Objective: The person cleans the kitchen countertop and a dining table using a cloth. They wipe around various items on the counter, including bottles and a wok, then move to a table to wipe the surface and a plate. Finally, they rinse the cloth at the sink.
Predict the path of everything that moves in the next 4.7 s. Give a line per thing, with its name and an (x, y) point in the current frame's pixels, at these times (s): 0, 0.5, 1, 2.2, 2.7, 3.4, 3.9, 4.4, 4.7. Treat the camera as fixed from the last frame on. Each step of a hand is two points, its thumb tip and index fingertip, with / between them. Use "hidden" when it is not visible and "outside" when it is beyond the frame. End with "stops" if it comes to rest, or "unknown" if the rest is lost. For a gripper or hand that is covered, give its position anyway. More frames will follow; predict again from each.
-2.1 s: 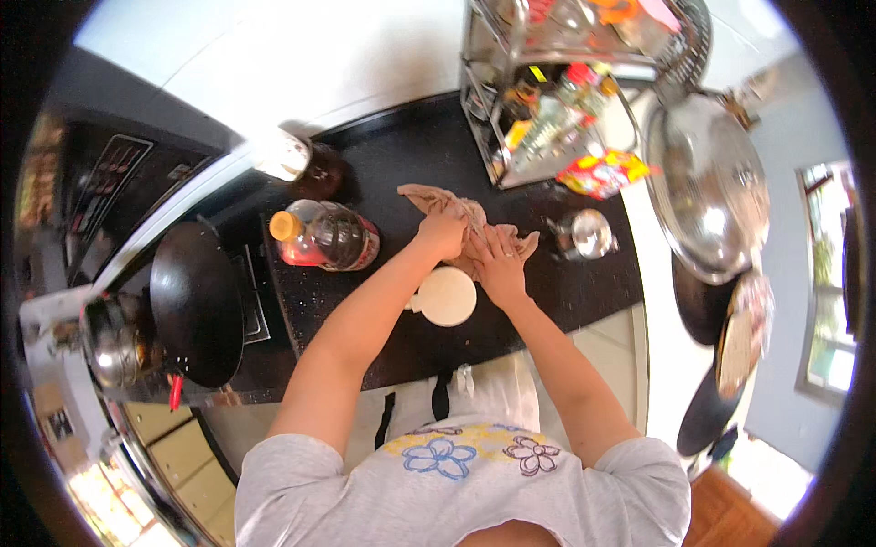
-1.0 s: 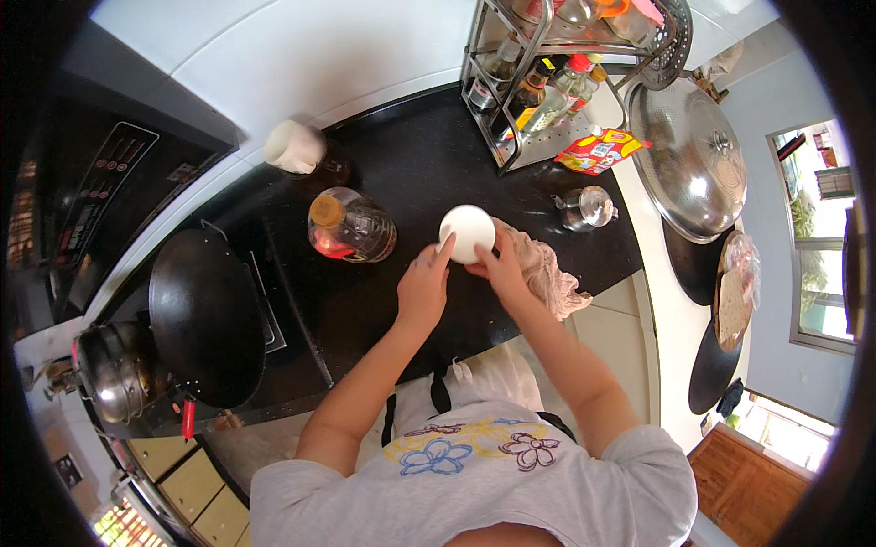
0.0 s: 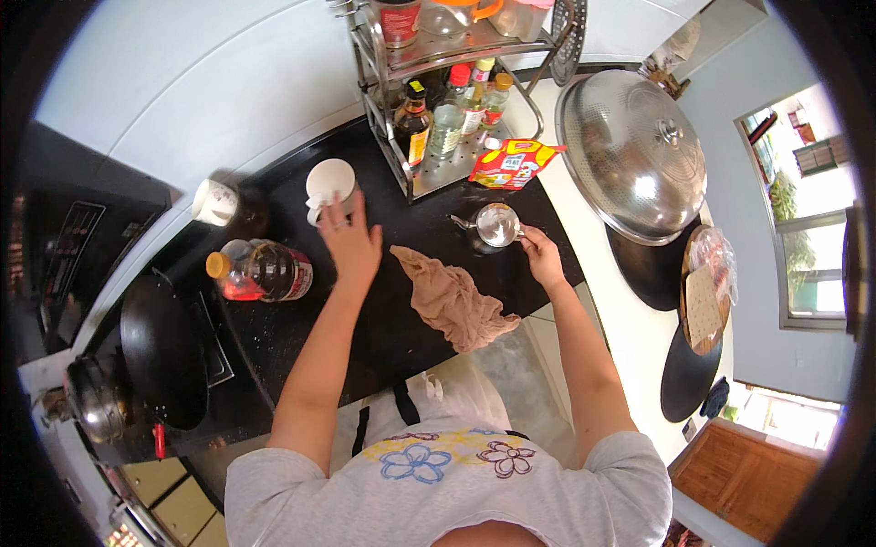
plain white lidded mug: (331, 187) (334, 185) (317, 199) (299, 185) stops
small steel spouted pot: (495, 227) (417, 230) (375, 187) (343, 152) stops
large red-labelled bottle with orange cap: (263, 271) (263, 271) (263, 271) (300, 273) (354, 197) (358, 187) stops
dark jar topped with a patterned mug: (231, 208) (231, 208) (231, 208) (231, 208) (231, 208) (231, 208) (242, 206) (246, 223) (284, 261)
left hand: (377, 229)/(358, 194) (352, 208)/(335, 173) (341, 212)/(319, 188) (323, 304)/(289, 278) (364, 237)/(329, 204) (271, 243)/(226, 247) (268, 229)/(233, 207) (274, 250)/(239, 221) (314, 285)/(270, 261)
right hand: (523, 239)/(517, 223) (441, 251)/(442, 244) (394, 205)/(399, 202) (309, 302)/(318, 241) (355, 230)/(375, 178) (345, 277)/(336, 238) (300, 247)/(307, 204) (270, 250)/(270, 222) (316, 286)/(313, 257)

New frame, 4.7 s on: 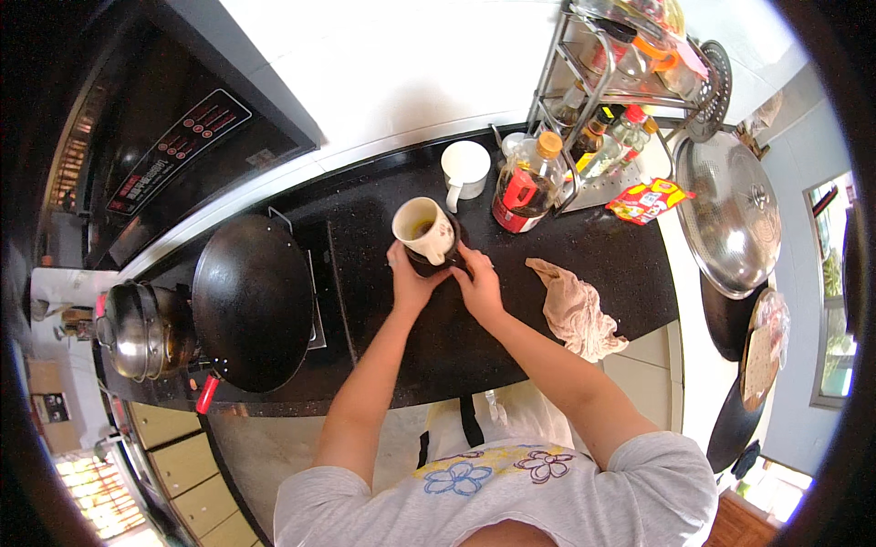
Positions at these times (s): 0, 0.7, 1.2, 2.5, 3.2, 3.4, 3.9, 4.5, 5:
pinkish-beige cloth: (575, 309) (575, 309) (605, 299) (538, 334) (567, 295) (606, 289) (524, 402) outside outside
dark jar topped with a patterned mug: (430, 238) (444, 204) (444, 205) (444, 205) (444, 205) (444, 205) hidden hidden hidden
left hand: (447, 270)/(408, 235) (441, 240)/(406, 213) (581, 306)/(593, 283) (490, 355)/(501, 338) (532, 312)/(551, 297) (578, 289)/(597, 273) (501, 377)/(512, 366) outside outside
right hand: (454, 272)/(459, 242) (496, 281)/(513, 245) (591, 321)/(591, 298) (517, 348)/(513, 334) (565, 325)/(558, 304) (596, 306)/(596, 289) (519, 397)/(520, 387) outside outside

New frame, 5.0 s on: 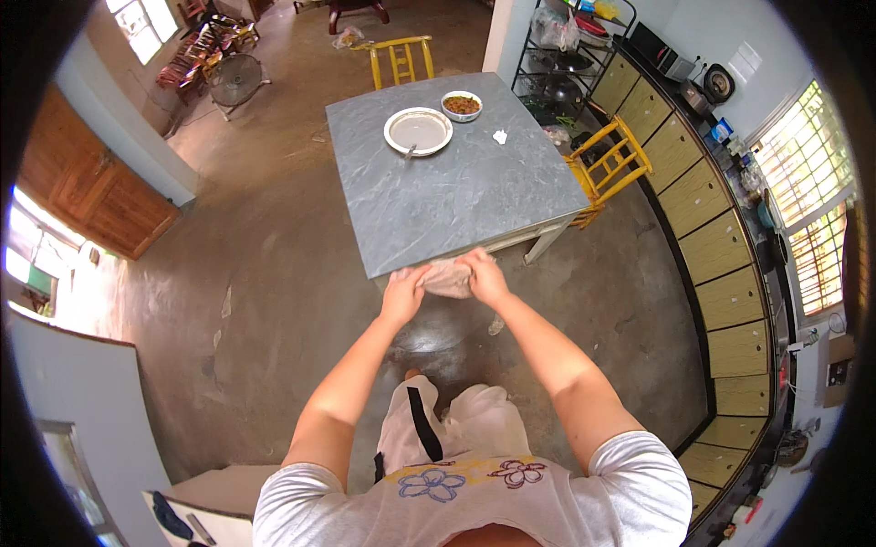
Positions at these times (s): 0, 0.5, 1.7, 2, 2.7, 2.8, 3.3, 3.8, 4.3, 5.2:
pinkish-beige cloth: (446, 278) (453, 215) (491, 173) (485, 162) stops
crumpled white tissue: (500, 137) (500, 137) (509, 138) (505, 156) (218, 234) (204, 233) (95, 273) (98, 246) (66, 270) hidden
left hand: (419, 288)/(428, 266) (452, 233)/(451, 210) (503, 186)/(487, 165) (475, 206)/(461, 183) (203, 307)/(191, 300) (194, 305)/(182, 301) (145, 365)/(143, 380) (87, 286)/(84, 284) (81, 308)/(79, 315) (70, 275)/(70, 275)
right hand: (474, 273)/(459, 262) (469, 227)/(458, 214) (506, 149)/(507, 139) (506, 167)/(506, 157) (231, 239)/(224, 227) (215, 237)/(210, 226) (104, 277)/(101, 274) (104, 244)/(105, 241) (71, 270)/(70, 267) (91, 245)/(95, 236)

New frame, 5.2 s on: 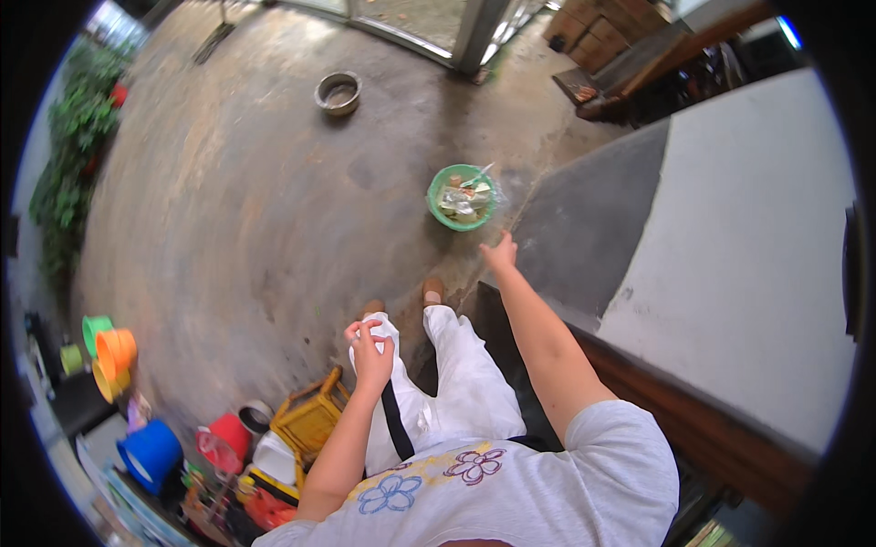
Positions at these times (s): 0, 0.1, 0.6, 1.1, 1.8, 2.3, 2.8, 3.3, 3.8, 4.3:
left hand: (386, 338)/(377, 323) (385, 324)/(380, 307) (496, 391)/(510, 385) (584, 460)/(604, 450) (625, 526)/(631, 523) (654, 498)/(655, 497) (649, 537)/(660, 533) (659, 519)/(665, 515) (674, 505)/(677, 504) (672, 507)/(674, 504)
right hand: (479, 246)/(503, 231) (479, 274)/(494, 263) (543, 463)/(540, 458) (568, 510)/(573, 505) outside/(530, 546) (636, 543)/(645, 538) outside (655, 531)/(659, 528) (677, 505)/(680, 504) (674, 508)/(677, 505)

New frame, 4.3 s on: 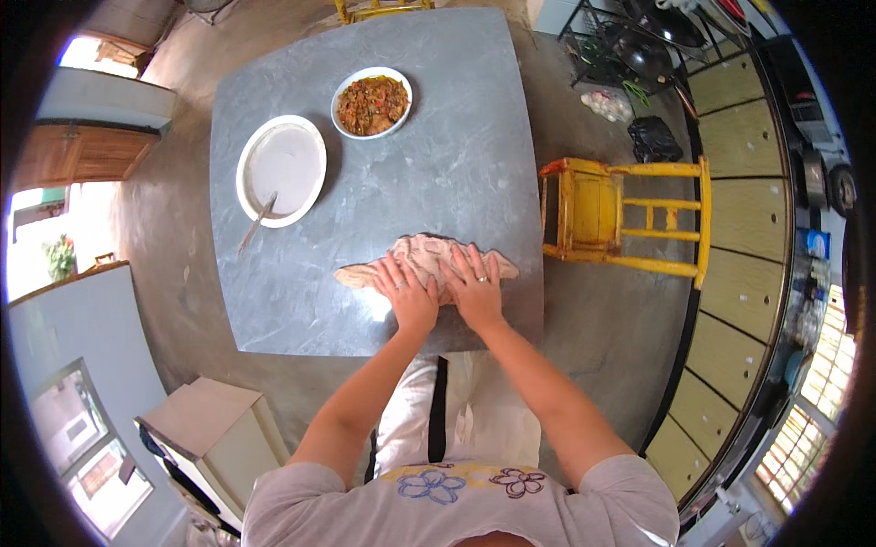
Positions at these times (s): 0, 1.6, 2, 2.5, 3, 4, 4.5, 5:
pinkish-beige cloth: (433, 265) (483, 266) (465, 42) (456, 70) (469, 302) (242, 304) (454, 294) (307, 253)
left hand: (432, 277)/(401, 255) (485, 288)/(475, 257) (485, 65)/(465, 43) (488, 96)/(474, 74) (497, 310)/(488, 282) (281, 303)/(259, 297) (481, 297)/(473, 274) (343, 260)/(325, 237)
right hand: (454, 282)/(445, 260) (505, 287)/(500, 269) (496, 66)/(491, 48) (498, 100)/(501, 77) (523, 316)/(521, 286) (297, 301)/(277, 286) (496, 310)/(495, 283) (360, 269)/(353, 244)

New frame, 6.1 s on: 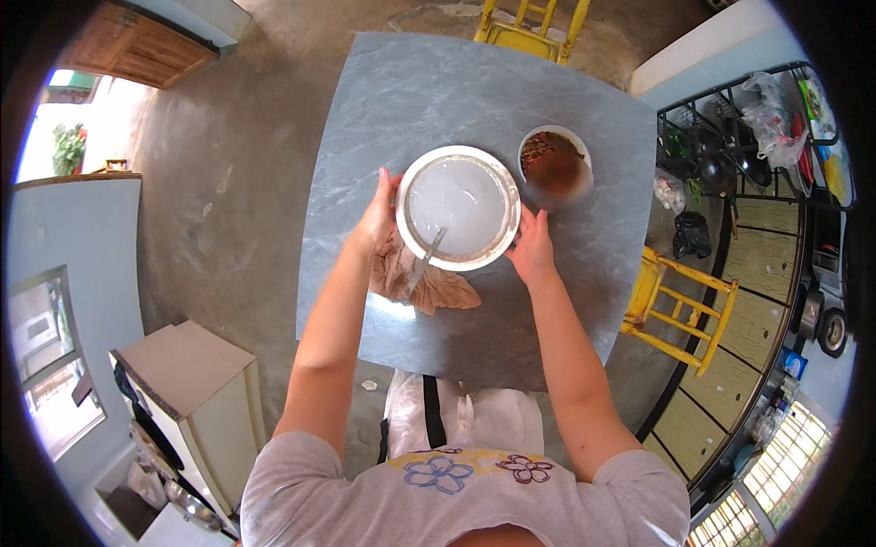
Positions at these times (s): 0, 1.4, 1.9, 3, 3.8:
pinkish-beige cloth: (418, 278) (418, 278) (393, 267) (372, 195) (347, 76)
large white bowl with spoon: (457, 208) (509, 258) stops
small bowl of stir-fried food: (554, 164) (548, 161) (536, 165) stops
left hand: (382, 166)/(410, 175) (439, 261)/(446, 254) (426, 281)/(402, 253) (403, 219)/(415, 191) (390, 140)/(405, 113)
right hand: (547, 206)/(513, 200) (594, 120)/(568, 131) (484, 199)/(483, 181) (393, 229)/(414, 212) (380, 152)/(400, 131)

